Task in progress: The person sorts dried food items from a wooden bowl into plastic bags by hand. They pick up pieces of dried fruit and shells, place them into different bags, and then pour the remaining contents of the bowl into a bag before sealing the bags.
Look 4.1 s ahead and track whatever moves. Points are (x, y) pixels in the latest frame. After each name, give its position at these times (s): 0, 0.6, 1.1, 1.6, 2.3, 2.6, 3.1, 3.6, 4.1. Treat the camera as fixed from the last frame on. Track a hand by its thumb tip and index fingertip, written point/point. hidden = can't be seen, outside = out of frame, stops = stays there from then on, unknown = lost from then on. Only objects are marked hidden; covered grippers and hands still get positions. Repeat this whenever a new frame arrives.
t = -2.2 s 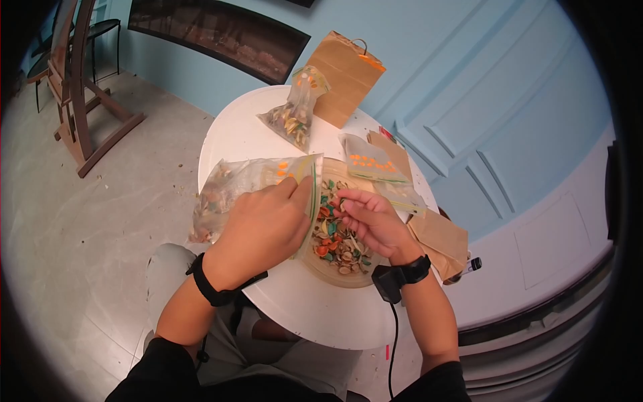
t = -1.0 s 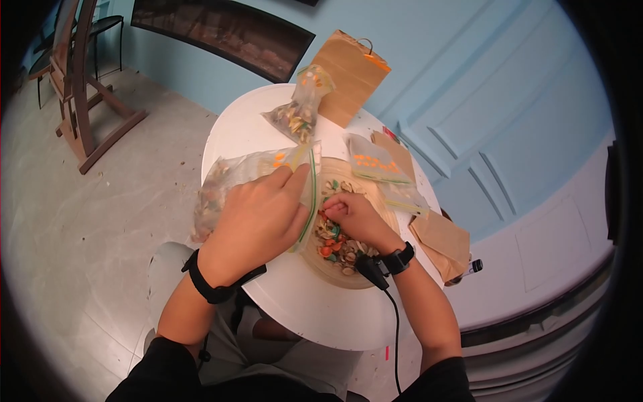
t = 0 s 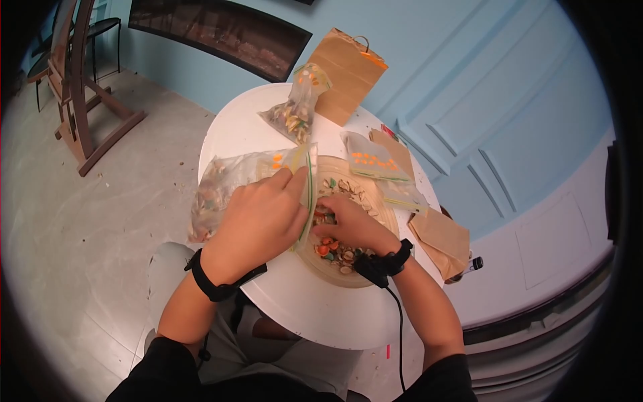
bunch of orange and pale dried pieces: (321, 213) (344, 201) (334, 205) hidden hidden hidden hidden hidden hidden
left hand: (294, 205)/(302, 171) (296, 206)/(304, 174) (304, 216)/(313, 182) (291, 209)/(302, 174) (302, 200)/(306, 171) (303, 208)/(308, 177) (304, 215)/(312, 185) (308, 218)/(316, 189) (298, 206)/(305, 174)
right hand: (317, 226)/(315, 207) (349, 193)/(338, 189) (348, 188)/(324, 188) (341, 195)/(338, 184) (331, 209)/(327, 199) (327, 205)/(322, 193) (327, 218)/(326, 215) (350, 200)/(346, 193) (333, 186)/(333, 173)

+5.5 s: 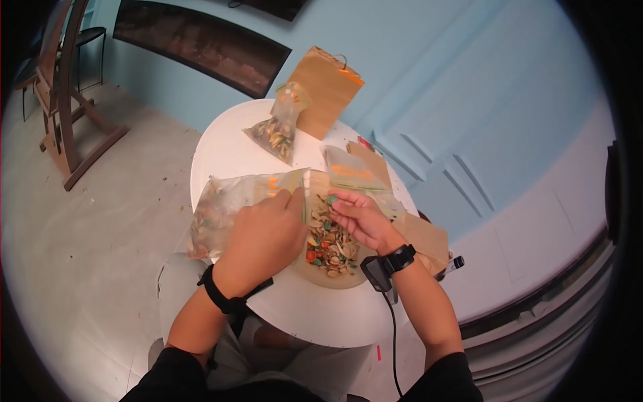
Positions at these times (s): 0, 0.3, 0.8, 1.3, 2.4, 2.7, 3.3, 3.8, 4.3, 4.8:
large zip bag of dried pieces with green seal: (242, 204) (245, 201) (248, 196) (251, 198) (255, 200) (256, 200) (252, 199) (241, 200) (236, 196) (242, 197)
green dried piece: (332, 200) (309, 207) hidden hidden hidden hidden hidden hidden hidden hidden
left hand: (292, 221)/(298, 187) (300, 217)/(302, 162) (287, 205)/(290, 154) (294, 209)/(303, 159) (296, 216)/(306, 165) (302, 217)/(314, 169) (289, 217)/(303, 164) (275, 222)/(285, 165) (274, 208)/(280, 151) (282, 212)/(288, 157)
right hand: (335, 200)/(326, 190) (316, 205)/(307, 197) (316, 223)/(317, 211) (330, 210)/(325, 209) (328, 219)/(327, 217) (341, 204)/(332, 202) (317, 234)/(311, 227) (331, 211)/(325, 210) (320, 199)/(321, 188) (304, 219)/(309, 214)

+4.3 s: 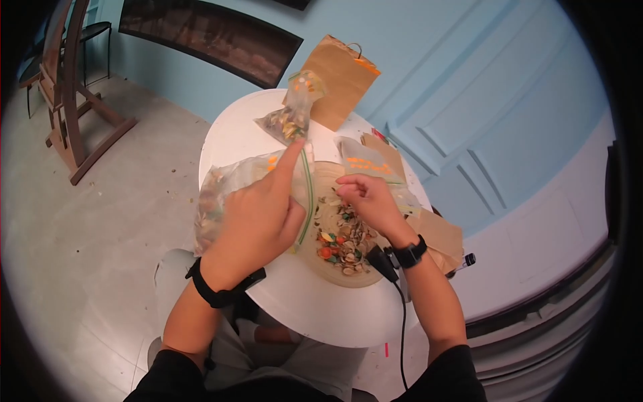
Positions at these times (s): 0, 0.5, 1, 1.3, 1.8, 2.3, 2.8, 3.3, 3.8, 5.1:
large zip bag of dried pieces with green seal: (248, 190) (255, 191) (250, 191) (257, 196) (254, 193) (253, 194) (256, 193) (260, 195) (254, 192) (255, 193)
left hand: (290, 204)/(297, 142) (298, 208)/(305, 148) (297, 211)/(305, 154) (305, 215)/(314, 159) (297, 210)/(303, 153) (302, 216)/(312, 162) (301, 214)/(312, 160) (305, 218)/(320, 163) stops
right hand: (337, 193)/(338, 182) (319, 214)/(324, 208) (340, 196)/(336, 200) (322, 204)/(315, 202) (310, 216)/(314, 213) (320, 205)/(313, 201) (330, 233)/(333, 229) (317, 209)/(310, 206) (342, 194)/(344, 183) (350, 197)/(342, 193)

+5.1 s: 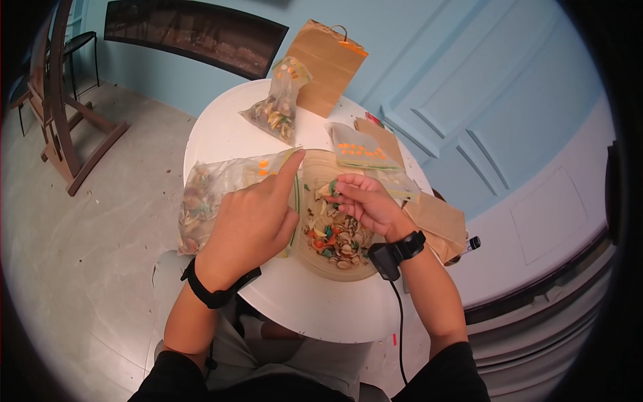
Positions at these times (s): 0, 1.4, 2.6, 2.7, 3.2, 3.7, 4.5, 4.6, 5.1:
left hand: (284, 209)/(298, 150) (277, 204)/(286, 146) stops
right hand: (340, 185)/(332, 181) (317, 196)/(318, 188) (305, 202)/(309, 194) (305, 200)/(309, 198) (300, 197)/(293, 190) (330, 216)/(332, 210) (329, 210)/(330, 193) (327, 214)/(327, 198) (326, 187)/(322, 190)

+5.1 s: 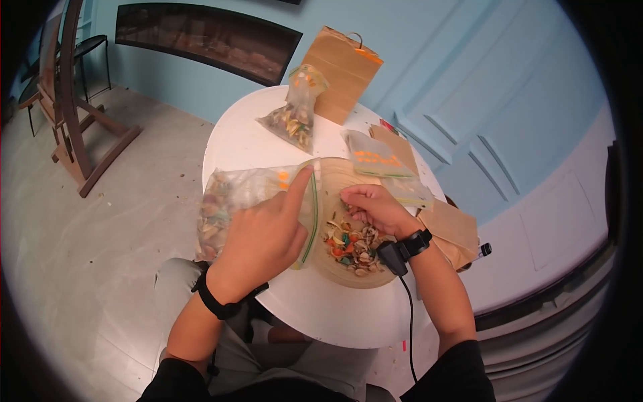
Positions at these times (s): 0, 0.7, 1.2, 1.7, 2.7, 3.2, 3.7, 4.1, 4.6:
large zip bag of dried pieces with green seal: (249, 202) (244, 197) (258, 197) stops
bunch of thin tan dried pieces: hidden hidden hidden hidden hidden hidden (371, 210) (355, 214) hidden
left hand: (292, 225)/(306, 166) (293, 210)/(301, 150) (309, 215)/(318, 157) (312, 222)/(323, 165) (312, 222)/(326, 166) (308, 222)/(323, 165) (309, 220)/(324, 164) (315, 223)/(332, 167) (306, 220)/(321, 161)
right hand: (345, 196)/(340, 198) (348, 227)/(346, 219) (369, 215)/(365, 210) (366, 214)/(358, 209) (336, 215)/(330, 218) (357, 239)/(357, 234) (377, 208)/(365, 204) (358, 211)/(342, 205) (352, 223)/(347, 216)

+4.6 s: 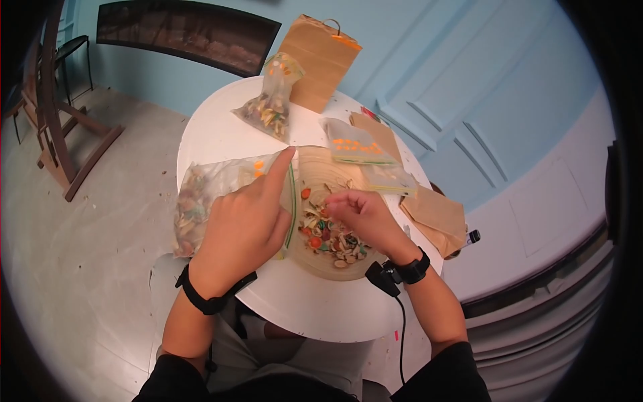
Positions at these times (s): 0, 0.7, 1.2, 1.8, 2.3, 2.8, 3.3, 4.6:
left hand: (276, 211)/(287, 148) (276, 212)/(287, 149) (287, 215)/(301, 156) (279, 210)/(290, 148) stops
right hand: (328, 212)/(323, 206) (338, 216)/(333, 201) (328, 211)/(323, 190) (329, 222)/(327, 209) (315, 221)/(314, 209) (327, 217)/(322, 207) (318, 222)/(316, 217) (311, 214)/(308, 212)

